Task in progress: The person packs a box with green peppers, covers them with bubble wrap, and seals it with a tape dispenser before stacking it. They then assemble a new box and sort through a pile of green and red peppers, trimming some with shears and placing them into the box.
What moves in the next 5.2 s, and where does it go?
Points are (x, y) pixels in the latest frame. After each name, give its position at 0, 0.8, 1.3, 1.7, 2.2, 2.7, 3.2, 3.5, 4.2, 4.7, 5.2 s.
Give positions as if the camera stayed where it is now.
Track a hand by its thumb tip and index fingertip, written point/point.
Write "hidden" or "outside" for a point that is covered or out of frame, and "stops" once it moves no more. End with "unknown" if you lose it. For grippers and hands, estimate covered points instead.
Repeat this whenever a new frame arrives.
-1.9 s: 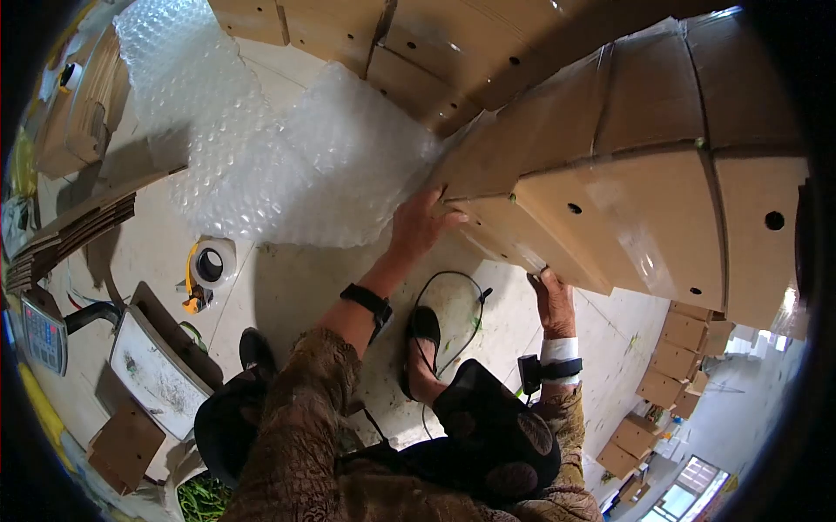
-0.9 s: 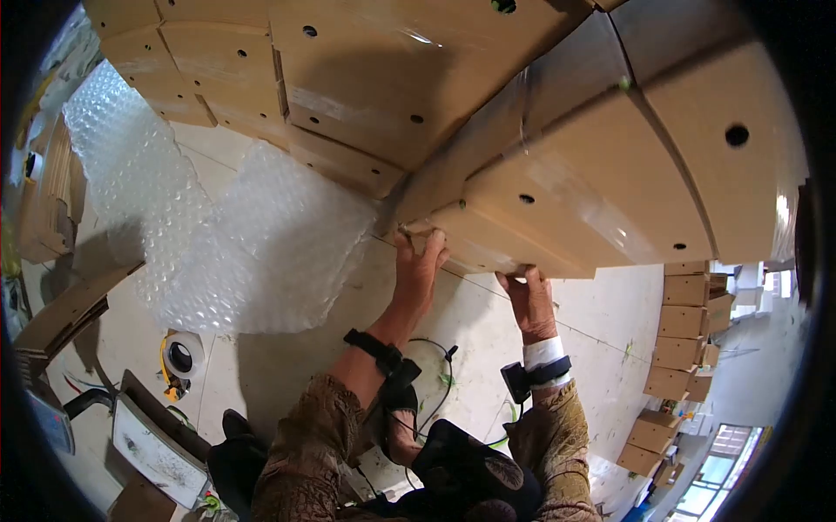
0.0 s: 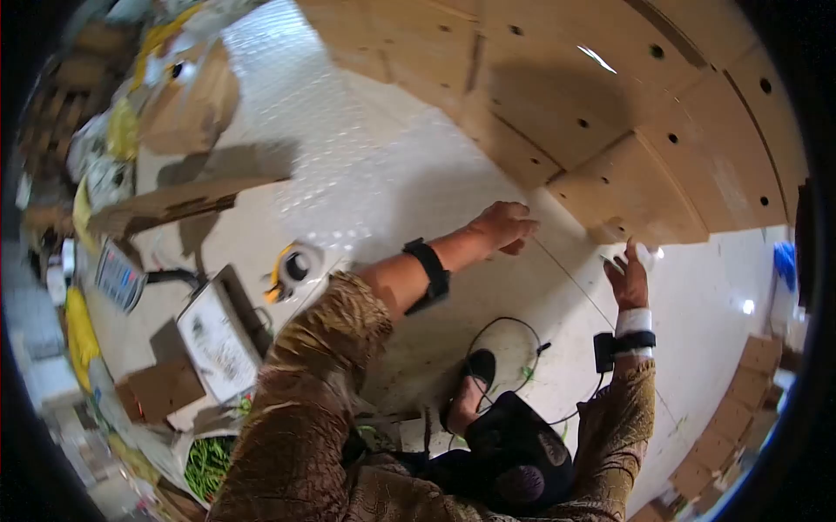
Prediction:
folding cardboard box: (183, 202) (183, 202) (183, 202) (183, 202) (203, 201) (76, 281) (168, 421) (176, 416) (175, 383) (169, 390) (170, 382)
left hand: (536, 221)/(527, 218) (272, 476)/(269, 466) (320, 491)/(322, 485) (241, 448)/(244, 440) (227, 461)/(227, 453) (214, 490)/(216, 482) (113, 460)/(113, 443) (106, 429)/(115, 416) (155, 458)/(130, 432) (171, 449)/(153, 431) (164, 447)/(155, 438)
right hand: (628, 241)/(623, 244) (370, 325)/(384, 304) (221, 327)/(231, 311) (138, 237)/(131, 221) (191, 247)/(200, 225) (128, 468)/(125, 444) (179, 485)/(178, 480) (191, 487)/(185, 473) (115, 364)/(108, 335) (138, 433)/(122, 406) (156, 416)/(146, 407)

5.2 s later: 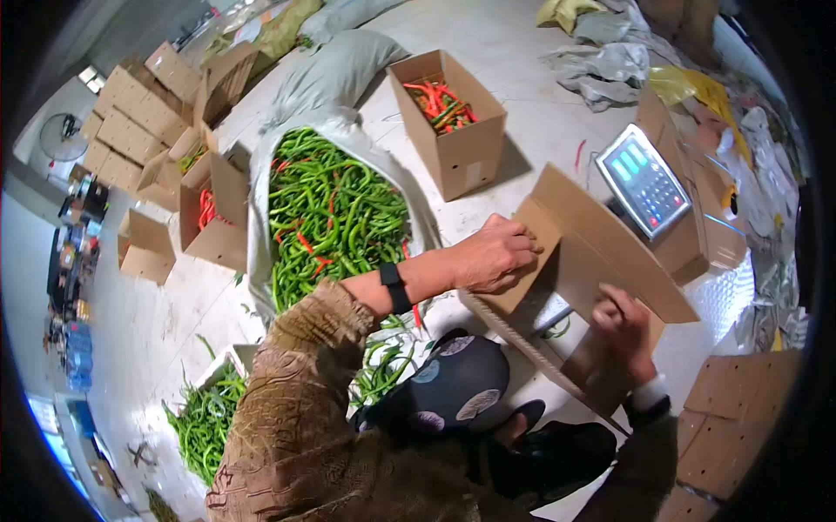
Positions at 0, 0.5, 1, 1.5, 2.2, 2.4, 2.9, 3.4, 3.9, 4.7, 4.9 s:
folding cardboard box: (575, 281) (554, 308) (547, 302) (535, 304) (543, 279) (531, 283) (506, 291) (521, 311) (543, 313) stops
yellow tape dispenser: (601, 363) (601, 363) (601, 363) (601, 363) (601, 363) (601, 363) (597, 355) (642, 396) (702, 355) (613, 303) (605, 296)
left hand: (515, 277)/(533, 265) (513, 240)/(535, 241) (534, 222)/(518, 177) (559, 212)/(558, 194) (558, 195)/(558, 175) (568, 194)/(566, 182) (566, 192)/(561, 181) (569, 208)/(567, 200) (569, 221)/(570, 205) (569, 212)/(567, 200) (581, 240)/(575, 256)
right hand: (595, 323)/(596, 293) (551, 316)/(550, 278) (630, 299)/(638, 268) (575, 357)/(607, 314) (620, 335)/(659, 299) (651, 365)/(657, 354) (606, 360)/(610, 353) (634, 404)/(651, 391) (677, 375)/(706, 350) (604, 331)/(631, 294) (603, 330)/(627, 290)

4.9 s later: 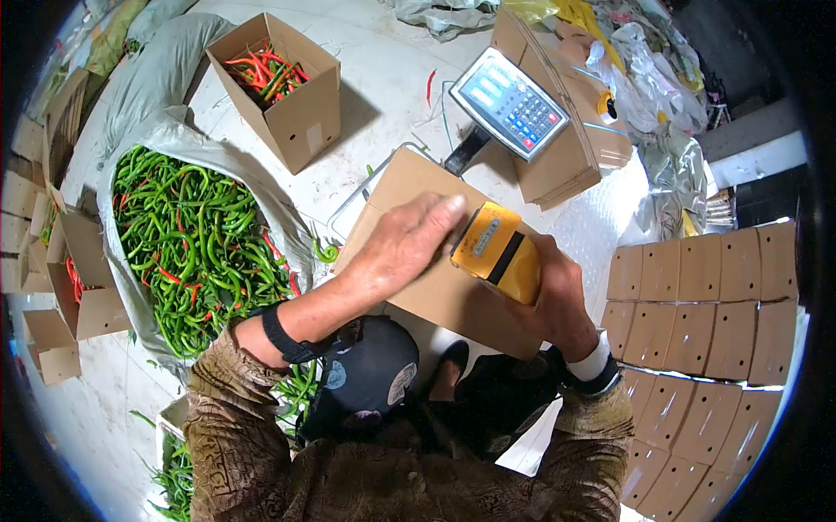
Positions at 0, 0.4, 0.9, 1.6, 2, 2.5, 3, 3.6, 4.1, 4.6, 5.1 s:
folding cardboard box: (438, 261) (438, 261) (438, 261) (438, 261) (438, 261) (416, 248) (469, 262) (519, 285) (532, 288) stops
yellow tape dispenser: (498, 252) (483, 252) (463, 246) (440, 229) (446, 234) (451, 234) (520, 269) (570, 325) (555, 329) (533, 339) (520, 318)
left hand: (453, 202)/(449, 217) (445, 209)/(437, 224) (269, 155)/(271, 175) (364, 208)/(358, 207) (358, 173)/(362, 171) (375, 146)/(378, 145) (454, 183)/(453, 151) (470, 203)/(466, 172) stops
right hand: (506, 286)/(523, 240) (497, 288)/(511, 237) (483, 277)/(497, 231) (461, 262)/(466, 216) (465, 265)/(470, 224) (472, 262)/(481, 221) (549, 295)/(563, 264) (580, 349)/(599, 319) (567, 350)/(585, 322) (549, 356)/(560, 339) (502, 307)/(505, 302)

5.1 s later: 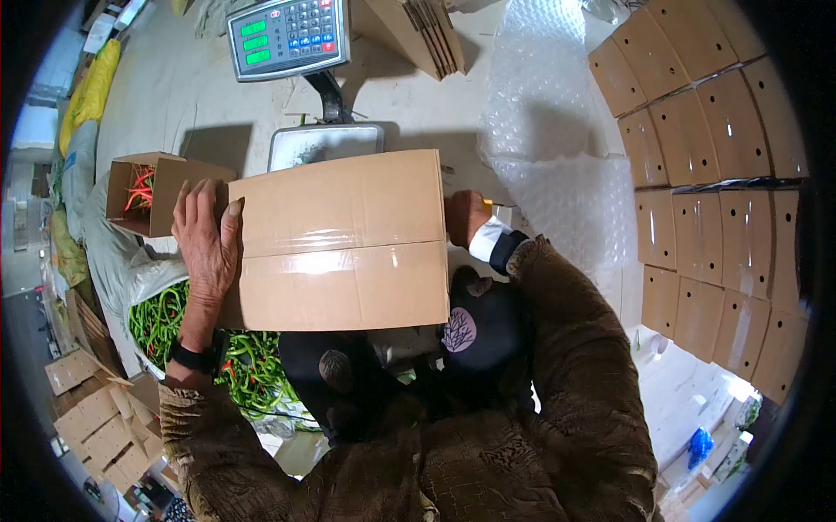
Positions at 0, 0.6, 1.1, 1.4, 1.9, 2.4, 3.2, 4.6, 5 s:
folding cardboard box: (340, 243) (326, 226) (241, 297) (176, 282) (249, 243) (292, 219) (297, 211) stops
yellow tape dispenser: (496, 214) hidden hidden hidden (465, 250) (465, 250) (465, 250) hidden hidden
left hand: (234, 203)/(214, 178) (209, 193)/(191, 175) (122, 308)/(129, 292) (130, 332)/(140, 303) (210, 276)/(208, 258) (248, 262)/(250, 246) (378, 433)/(378, 432) (370, 402)/(339, 415) (363, 418)/(346, 418)
right hand: (453, 222)/(454, 214) (414, 171)/(417, 155) (307, 154)/(301, 133) (241, 348)/(210, 339) (262, 208)/(284, 189) (331, 175)/(335, 163) (262, 357)/(260, 341) unknown

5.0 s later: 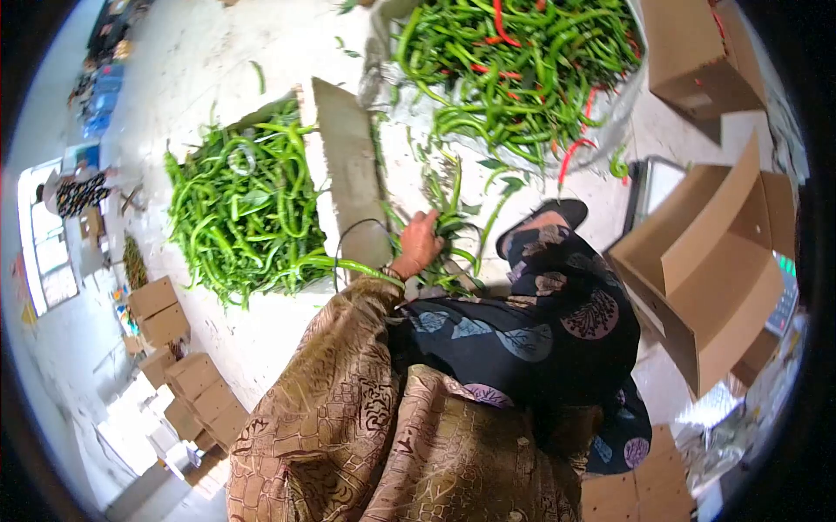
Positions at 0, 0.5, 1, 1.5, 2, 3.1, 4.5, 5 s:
left hand: (438, 240)/(435, 215) (254, 248)/(226, 214) (293, 295)/(264, 273) (179, 266)/(189, 256) (106, 267)/(108, 246) (275, 292)/(247, 262) (270, 269)/(277, 258) (282, 362)/(282, 357)
right hand: (548, 353)/(554, 330) (541, 336)/(544, 314) (537, 330)/(539, 309) (533, 323)/(535, 304) (530, 318)/(532, 299) (523, 314)/(524, 296) (526, 309)/(527, 294) (540, 302)/(542, 289)

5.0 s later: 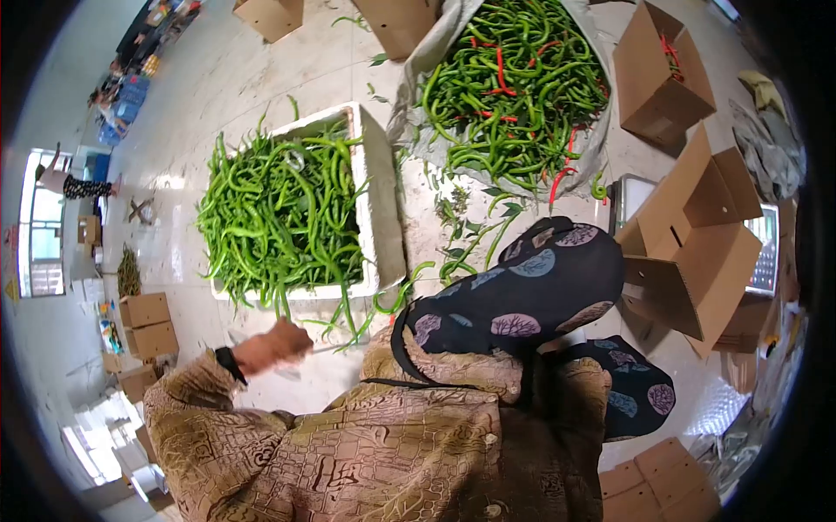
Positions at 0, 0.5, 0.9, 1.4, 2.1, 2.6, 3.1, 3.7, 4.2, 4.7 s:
handful of green peppers: hidden (492, 153) (529, 153) (527, 169) (545, 167) (571, 171) (577, 162) (608, 159) (698, 215) hidden
small bunch of green peppers: hidden hidden hidden hidden hidden (511, 128) (511, 128) (504, 130) (482, 149) (477, 167)
left hand: (297, 347)/(297, 345) (468, 177)/(472, 147) (524, 170)/(528, 155) (516, 161)/(514, 157) (539, 165)/(523, 154) (565, 188)/(562, 162) (562, 136)/(558, 128) (498, 140)/(500, 138) (472, 157)/(476, 134) (474, 170)/(476, 166)
right hand: (542, 289)/(542, 281) (559, 254)/(556, 249) (566, 192)/(564, 192) (563, 185)/(565, 192) (540, 173)/(541, 169) (568, 167)/(567, 158) (601, 156)/(586, 146) (652, 156)/(635, 131) (734, 223)/(742, 230) (561, 200)/(559, 198)

